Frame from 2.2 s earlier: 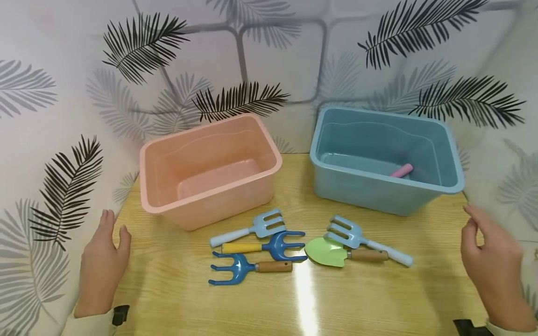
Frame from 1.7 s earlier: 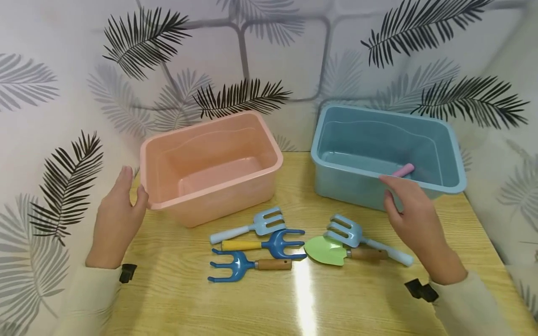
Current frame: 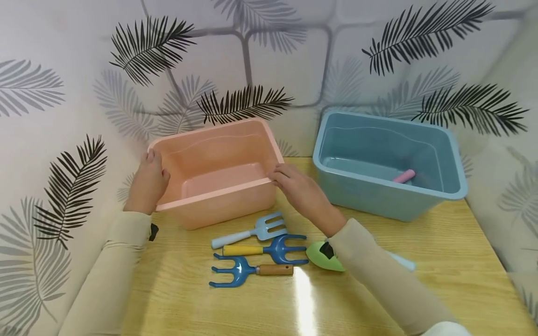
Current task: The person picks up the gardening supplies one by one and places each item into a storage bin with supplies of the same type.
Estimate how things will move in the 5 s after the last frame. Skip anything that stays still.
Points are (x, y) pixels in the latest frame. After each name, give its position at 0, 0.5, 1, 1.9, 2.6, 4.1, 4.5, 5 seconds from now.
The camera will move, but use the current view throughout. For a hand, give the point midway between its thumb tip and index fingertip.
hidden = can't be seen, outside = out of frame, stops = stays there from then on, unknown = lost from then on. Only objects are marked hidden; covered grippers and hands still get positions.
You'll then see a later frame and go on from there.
pink plastic storage bin: (215, 175) (219, 175) (221, 177) stops
left hand: (172, 161) (173, 159) (178, 157) (182, 159) (197, 150) (339, 180) (337, 182) (335, 189)
right hand: (273, 180) (274, 187) (273, 195) (272, 206) (302, 184) (433, 148) (432, 147) (425, 147)

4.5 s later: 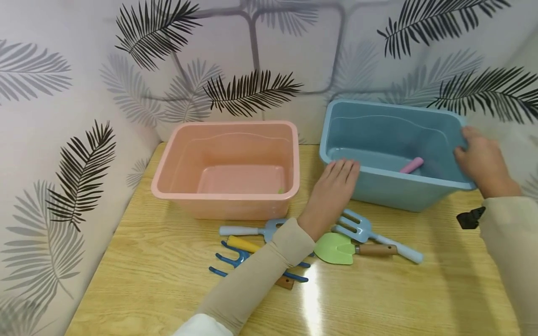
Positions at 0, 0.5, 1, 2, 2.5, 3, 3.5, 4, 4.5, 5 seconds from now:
blue plastic storage bin: (395, 154) (390, 159) (384, 163) (376, 167) stops
left hand: (346, 172) (343, 180) (339, 189) (335, 200) (333, 203) (333, 203) (336, 206) (279, 189) (186, 152) (171, 147)
right hand: (448, 137) (441, 137) (433, 140) (420, 140) (419, 141) unknown

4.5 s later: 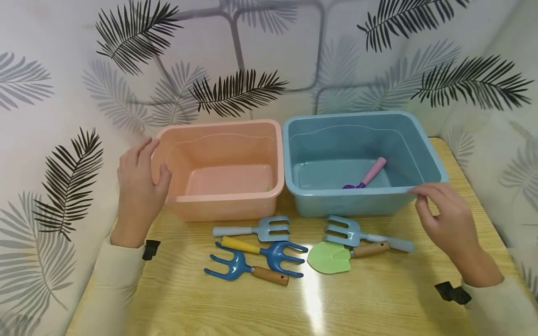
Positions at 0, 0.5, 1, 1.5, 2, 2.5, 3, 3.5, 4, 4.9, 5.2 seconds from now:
green trowel with wooden handle: (346, 255) (346, 255) (349, 254) (347, 255) (345, 258) (342, 260) (346, 261) (356, 234) (374, 190) (359, 154) (355, 144)
left hand: (172, 155) (158, 150) (166, 151) stops
right hand: (406, 191) (366, 228) (353, 247) (352, 249) (344, 251) (341, 254) (345, 255) (357, 234) (377, 197) (360, 160) (356, 151)

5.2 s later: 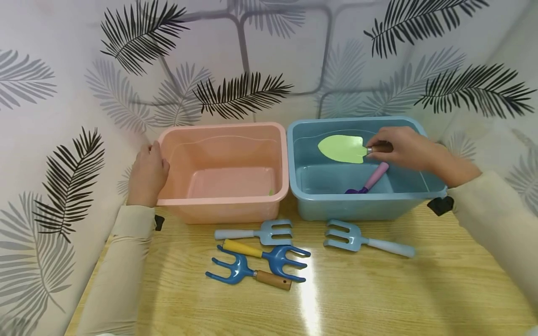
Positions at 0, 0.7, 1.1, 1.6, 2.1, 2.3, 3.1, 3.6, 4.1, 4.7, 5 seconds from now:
green trowel with wooden handle: (361, 149) (337, 147) (332, 154) (332, 163) (335, 166) (336, 181) stops
right hand: (360, 156) (338, 150) (334, 155) (333, 164) (335, 167) (336, 165) (335, 163) (339, 152) (360, 141) (392, 189) (379, 225)

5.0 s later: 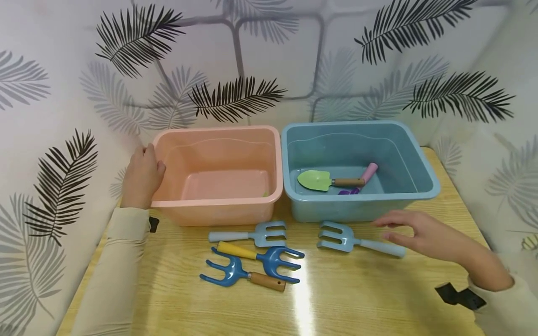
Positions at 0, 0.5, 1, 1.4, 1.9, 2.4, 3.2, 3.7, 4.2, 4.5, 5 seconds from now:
light blue garden fork: (361, 243) (361, 243) (360, 242) (358, 243) (357, 242) (352, 236) (296, 157) (268, 147) (254, 148) (246, 149) (236, 152)
right hand: (371, 224) (354, 237) (348, 236) (347, 237) (346, 237) (339, 233) (288, 165) (262, 153) (248, 154) (242, 156) (235, 156)

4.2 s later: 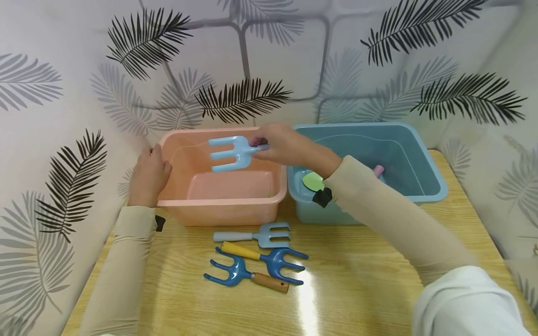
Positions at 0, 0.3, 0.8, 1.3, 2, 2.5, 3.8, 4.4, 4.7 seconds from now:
light blue garden fork: (259, 148) (251, 150) (241, 153) (235, 154) (224, 152) (220, 158) (229, 181) (233, 194) (233, 194)
right hand: (253, 155) (247, 156) (240, 157) (234, 159) (224, 156) (221, 160) (230, 179) (226, 176) (225, 175)

